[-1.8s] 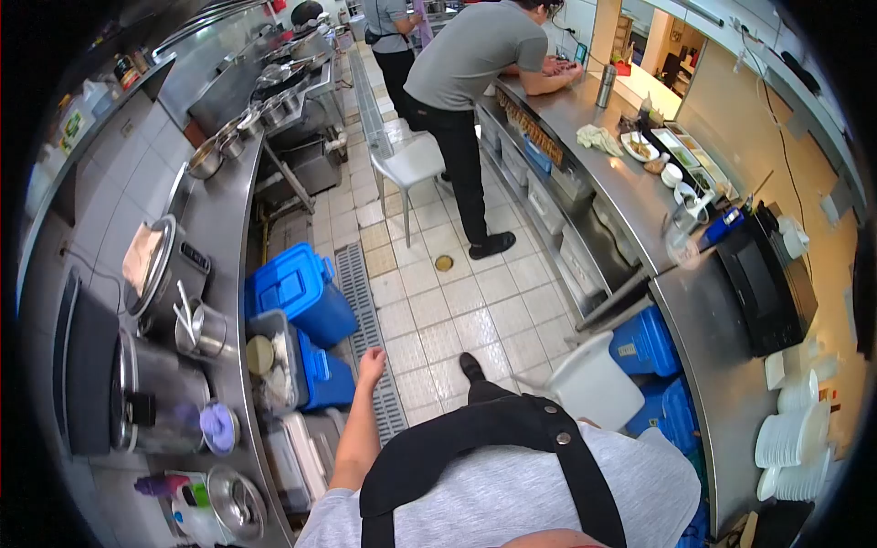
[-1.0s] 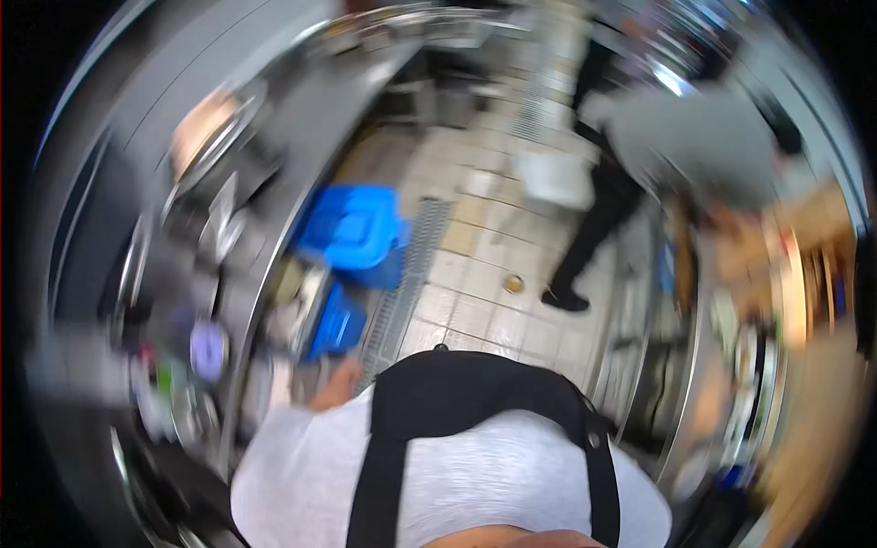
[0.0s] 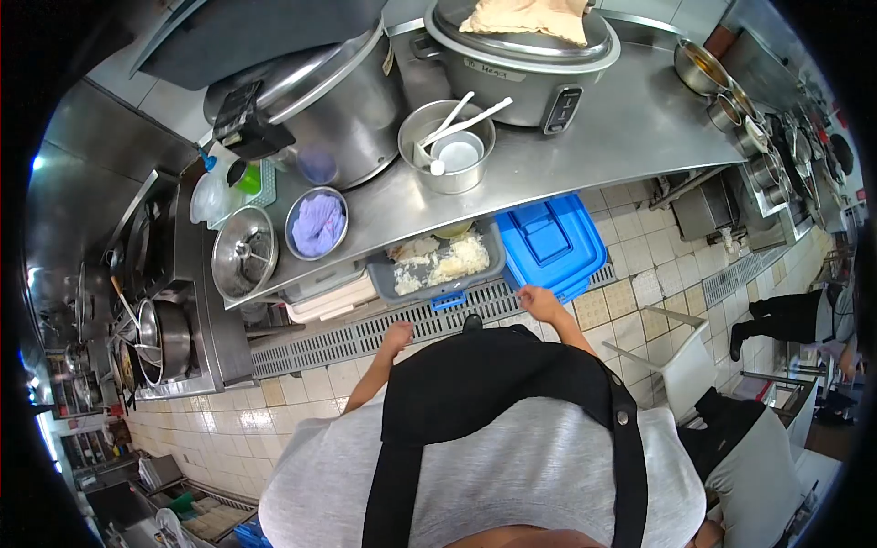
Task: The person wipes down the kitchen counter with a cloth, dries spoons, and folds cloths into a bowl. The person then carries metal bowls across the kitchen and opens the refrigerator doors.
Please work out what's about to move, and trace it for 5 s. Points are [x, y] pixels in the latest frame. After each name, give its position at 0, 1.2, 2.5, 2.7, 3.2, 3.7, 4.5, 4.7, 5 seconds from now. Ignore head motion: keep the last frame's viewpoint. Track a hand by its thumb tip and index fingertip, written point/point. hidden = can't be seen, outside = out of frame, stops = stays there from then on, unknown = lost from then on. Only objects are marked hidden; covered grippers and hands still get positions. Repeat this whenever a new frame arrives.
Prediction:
small metal bowl of cloths: [317, 223] [317, 223] [315, 225] [320, 228] [324, 234] [369, 421] [500, 497] [539, 518] [605, 547]
purple cloth: [319, 222] [319, 222] [321, 180] [310, 221] [332, 215] [343, 396] [488, 497] [527, 516] [591, 537]
left hand: [411, 334]/[412, 332] [426, 332]/[424, 340] [305, 257]/[295, 261] [311, 249]/[297, 252] [324, 263]/[315, 259] [397, 433]/[379, 435] [531, 482]/[523, 496] [566, 501]/[559, 513] [623, 528]/[622, 533]
right hand: [522, 303]/[521, 296] [623, 200]/[623, 204] [302, 180]/[298, 166] [313, 222]/[302, 203] [445, 275]/[434, 267] [411, 327]/[398, 327] [507, 499]/[509, 519] [548, 528]/[549, 539] outside

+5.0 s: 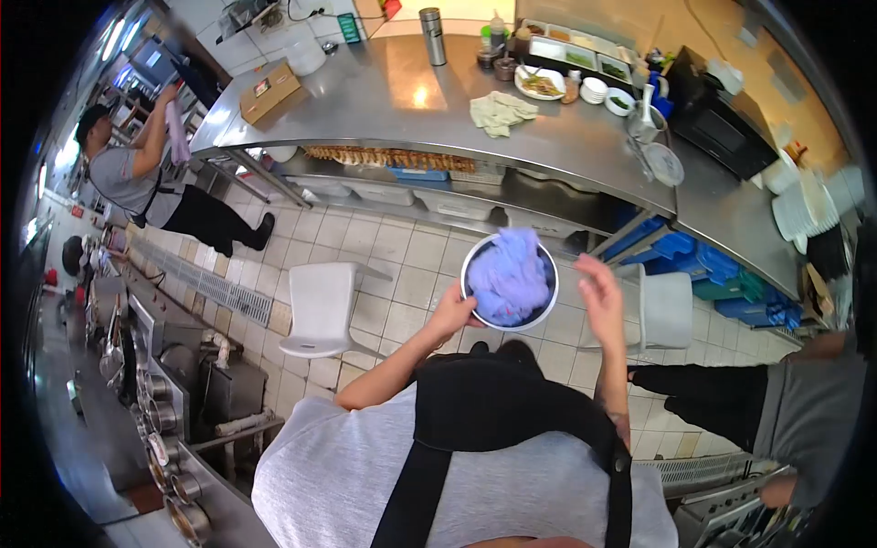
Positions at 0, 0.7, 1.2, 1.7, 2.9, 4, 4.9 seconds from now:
small metal bowl of cloths: [508, 282] [334, 209] [284, 136] [286, 115] [334, 92] [394, 82] [394, 82]
purple cloth: [513, 269] [329, 213] [284, 141] [285, 118] [341, 97] [402, 66] [402, 66]
pale green wiping cloth: [502, 112] [408, 103] [407, 84] [332, 59] [466, 128] [600, 189] [766, 262]
thin metal tongs: hidden [641, 158] [641, 158] [641, 158] [641, 158] [641, 158] [645, 122]
left hand: [474, 303]/[477, 280] [332, 232]/[322, 229] [273, 154]/[271, 151] [275, 126]/[274, 128] [302, 104]/[315, 102] [641, 144]/[648, 143] [668, 97]/[664, 91]
right hand: [580, 283]/[579, 264] [389, 112]/[400, 94] [385, 95]/[405, 70] [323, 66]/[330, 51] [438, 129]/[462, 108] [605, 179]/[608, 159] [762, 253]/[772, 249]

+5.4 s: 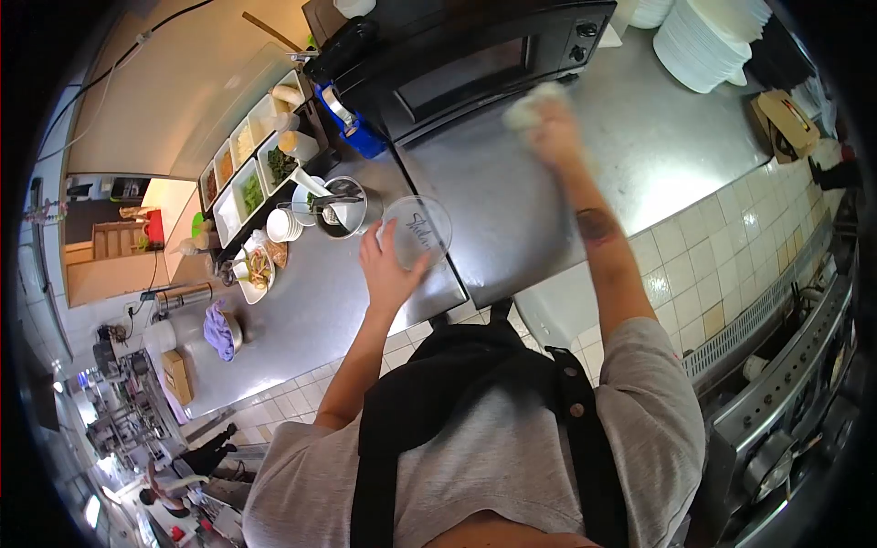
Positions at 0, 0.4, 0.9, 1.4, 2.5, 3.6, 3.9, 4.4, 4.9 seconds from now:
pale green wiping cloth: [540, 108] [729, 227] [489, 167] [467, 186] [313, 283] [567, 112] [729, 156] [671, 79] [736, 111]
clear round plastic lid with writing: [415, 230] [415, 232] [415, 232] [426, 276] [293, 330] stops
left hand: [416, 252]/[387, 225] [378, 248]/[368, 246] [377, 268]/[374, 268] [383, 269]/[379, 268] [305, 351]/[288, 347] [463, 227]/[454, 197] [499, 183]/[488, 148] stops
right hand: [540, 132]/[542, 108] [720, 213]/[724, 213] [489, 168]/[496, 141] [471, 181]/[471, 160] [328, 298]/[314, 279] [553, 121]/[560, 100] [716, 143]/[728, 143] [648, 81]/[657, 68] [726, 103]/[740, 105]

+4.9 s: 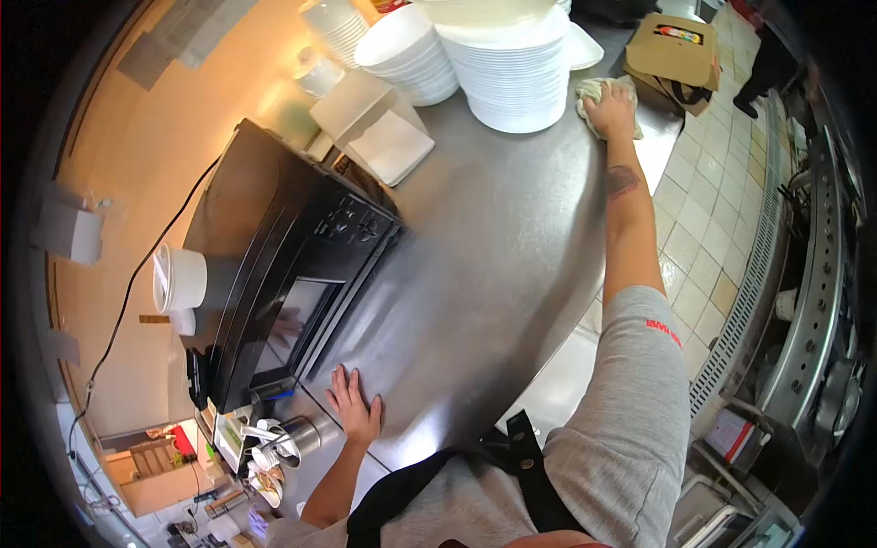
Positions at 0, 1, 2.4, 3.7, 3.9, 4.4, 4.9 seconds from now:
pale green wiping cloth: [607, 103] [576, 289] [299, 516] [360, 455] stops
white plastic rice paddle: [265, 434] [265, 434] [265, 434] [277, 440] [278, 448] [272, 441] hidden
left hand: [378, 400]/[354, 371] [373, 422]/[351, 409] outside [292, 543]/[288, 531] [275, 508]/[263, 491] [304, 506]/[271, 484] [298, 503]/[297, 498]
right hand: [592, 100]/[611, 86] [553, 296]/[584, 289] [306, 537]/[291, 533] [262, 454]/[258, 441] [271, 469]/[265, 461] [251, 454]/[253, 451] [266, 461]/[262, 449]

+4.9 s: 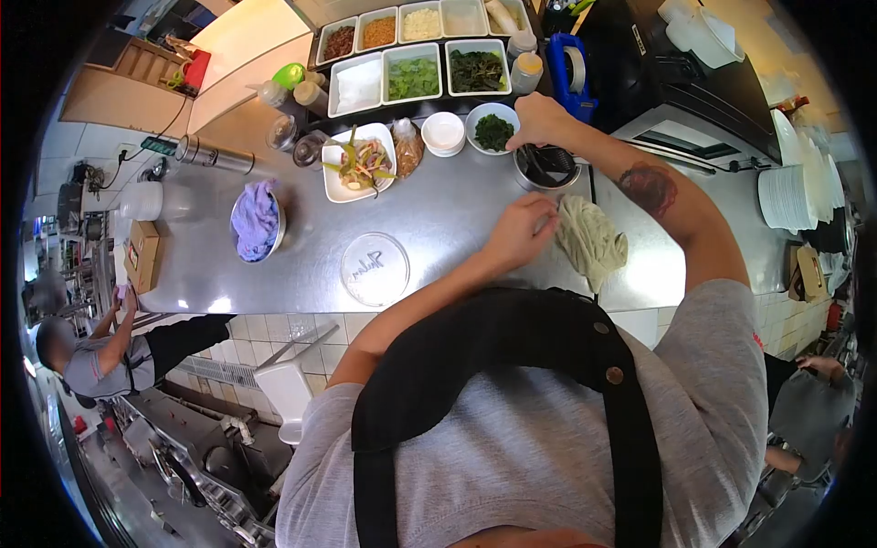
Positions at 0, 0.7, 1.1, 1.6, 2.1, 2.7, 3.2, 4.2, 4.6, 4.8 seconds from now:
purple cloth: [254, 216] [254, 216] [254, 216] [254, 216] [254, 216] [254, 216] [233, 229] [219, 248] [240, 233] [241, 229]
bunch of metal spoons: hidden [538, 148] [569, 137] [566, 181] [570, 176] [240, 250] [178, 307] [170, 237] [161, 266] [163, 283]
small round metal spoon: hidden hidden hidden hidden hidden hidden [187, 300] [183, 273] [181, 262] [181, 275]
left hand: [556, 224]/[555, 218] [510, 226]/[510, 224] [512, 216]/[517, 223] [566, 211]/[572, 223] [590, 213]/[589, 227] [250, 268]/[275, 262] [187, 307]/[193, 310] [189, 249]/[189, 251] [177, 274]/[179, 280] [179, 286]/[181, 293]
right hand: [517, 144]/[536, 132] [541, 147]/[542, 140] [595, 134]/[596, 126] [593, 205]/[597, 201] [590, 220]/[592, 213] [296, 269]/[292, 260] [221, 228]/[224, 221] [182, 224]/[184, 216] [224, 205]/[224, 197] [315, 116]/[320, 105]

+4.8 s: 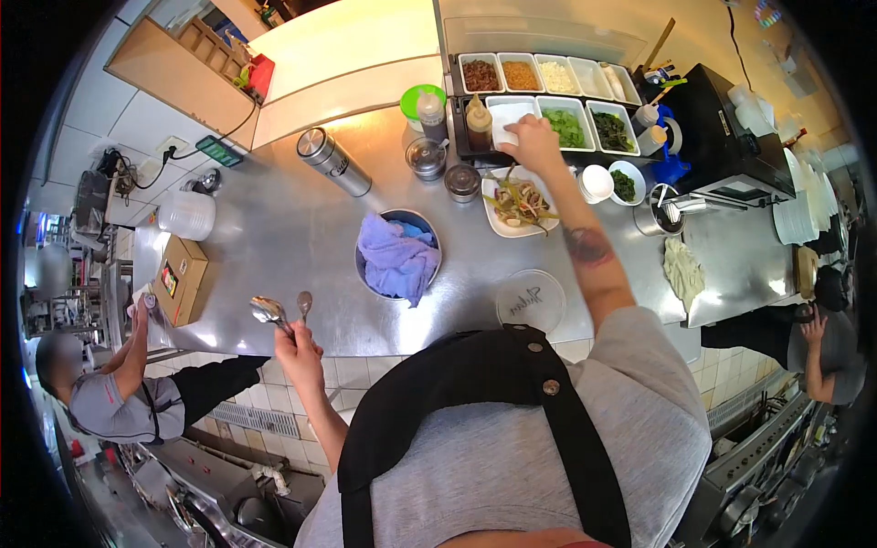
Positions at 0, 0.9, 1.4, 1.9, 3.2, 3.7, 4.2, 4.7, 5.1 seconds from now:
bunch of metal spoons: [273, 315] [305, 294] [325, 273] [420, 223] [380, 240] [463, 246] [465, 230] [434, 187] [376, 232]
small round metal spoon: [304, 306] [340, 294] [363, 270] [461, 221] [417, 235] [503, 258] [497, 220] [522, 125] [560, 82]
white paper towel: [510, 123] [519, 105] [594, 152] [601, 261] stops
left hand: [299, 320]/[301, 329] [332, 307]/[332, 315] [352, 286]/[355, 293] [447, 241]/[447, 247] [411, 253]/[411, 258] [487, 270]/[486, 275] [495, 245]/[497, 240] [458, 195]/[468, 191] [386, 247]/[392, 244]
right hand: [502, 146]/[505, 137] [540, 81]/[534, 76] [637, 164]/[632, 158] [592, 194]/[594, 183] [619, 164]/[630, 171] [623, 286]/[638, 278] [607, 253]/[615, 246] [551, 145]/[547, 147] [565, 78]/[570, 80]

